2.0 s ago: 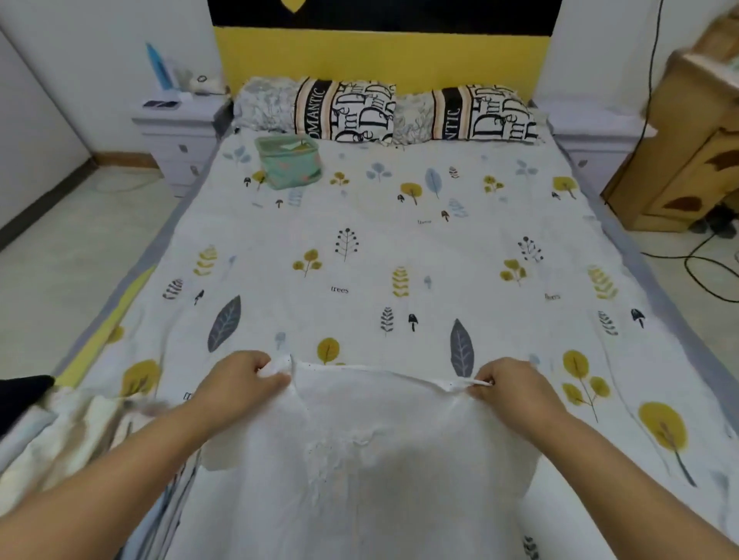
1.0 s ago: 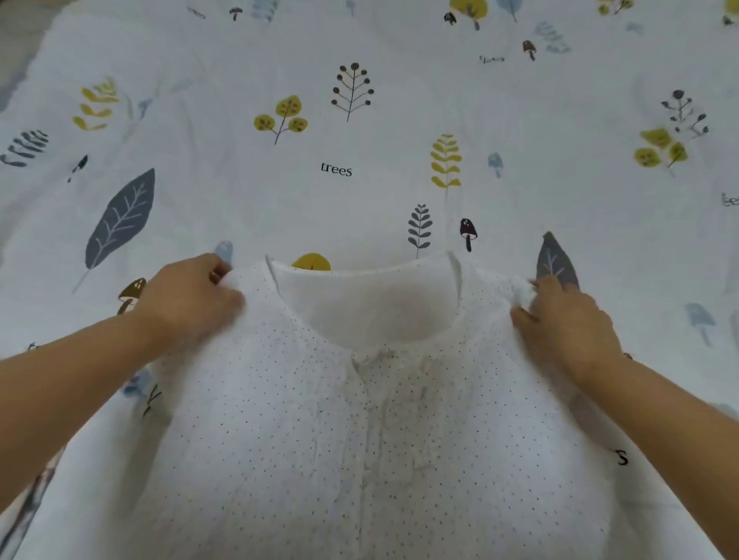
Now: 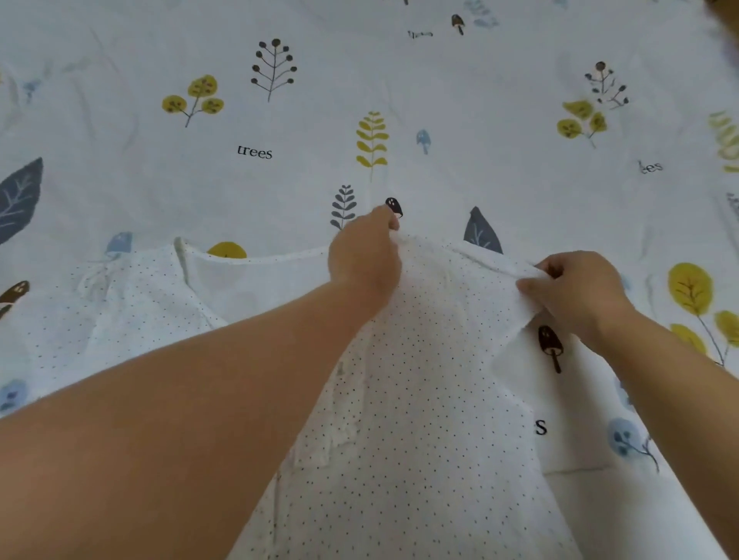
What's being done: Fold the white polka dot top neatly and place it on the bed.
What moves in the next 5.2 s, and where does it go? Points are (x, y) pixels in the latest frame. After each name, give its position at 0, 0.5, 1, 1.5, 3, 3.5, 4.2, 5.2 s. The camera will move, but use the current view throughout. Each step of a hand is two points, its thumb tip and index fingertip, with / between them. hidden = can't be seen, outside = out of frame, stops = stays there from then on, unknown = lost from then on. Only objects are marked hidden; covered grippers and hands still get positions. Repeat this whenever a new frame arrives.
white polka dot top: (364, 433) (364, 429) (354, 426) (335, 434) (261, 463) (301, 424) (288, 439) (250, 534)
left hand: (377, 242)/(391, 219) (445, 261)/(442, 281) (406, 277)/(428, 261) (406, 305)/(407, 256) (83, 308)/(90, 309) (157, 260)/(141, 278) (205, 311)/(206, 267) (314, 515)/(335, 490)
right hand: (522, 282)/(523, 292) (429, 292)/(429, 300) (443, 316)/(459, 329) (445, 315)/(441, 288) (324, 284)/(324, 266) (415, 251)/(429, 265) (369, 303)/(373, 287) outside/(386, 550)

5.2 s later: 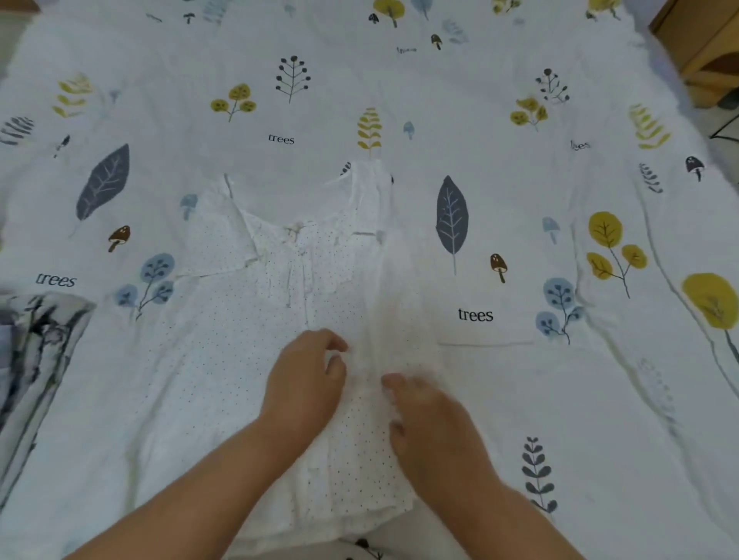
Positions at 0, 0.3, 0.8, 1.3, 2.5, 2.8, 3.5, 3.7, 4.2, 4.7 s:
white polka dot top: (294, 352) (294, 370) (290, 372) (310, 367) (297, 236) (303, 246) (312, 308) (306, 332) (320, 323) (298, 324)
left hand: (333, 347)/(346, 337) (162, 415)/(143, 379) (207, 436)/(197, 431) (128, 530)/(242, 434) (195, 173)/(212, 186) (207, 212)/(200, 208) (200, 303)/(197, 268) (203, 326)/(183, 298) (258, 306)/(256, 256) (268, 293)/(285, 277)
right hand: (397, 405)/(379, 365) (370, 433)/(354, 409) (403, 425)/(379, 426) (525, 470)/(425, 390) (361, 164)/(367, 163) (389, 203)/(396, 178) (393, 301)/(413, 271) (397, 301)/(422, 297) (411, 275)/(443, 259) (360, 295)/(377, 277)

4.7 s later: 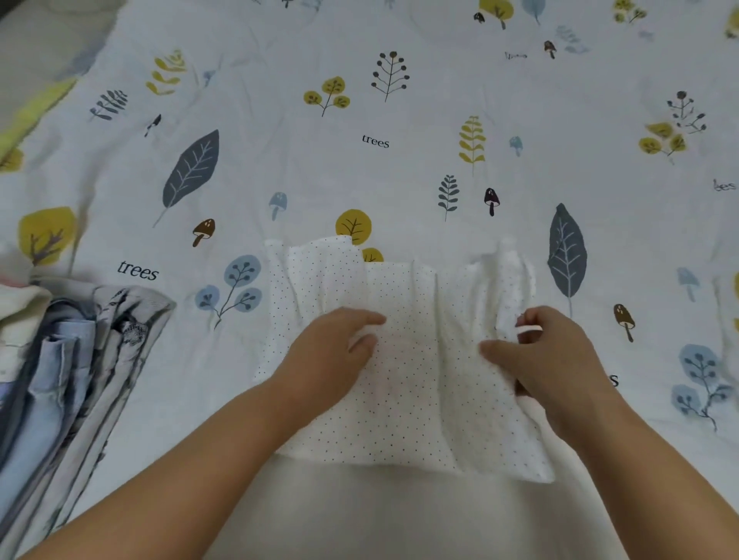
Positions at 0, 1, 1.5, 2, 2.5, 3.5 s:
white polka dot top: (402, 364) (337, 355) (311, 388) hidden hidden hidden
left hand: (372, 322)/(388, 305) (333, 340)/(286, 284) (300, 353)/(285, 290) unknown
right hand: (479, 342)/(503, 324) (356, 336)/(391, 293) (351, 362)/(365, 311) unknown

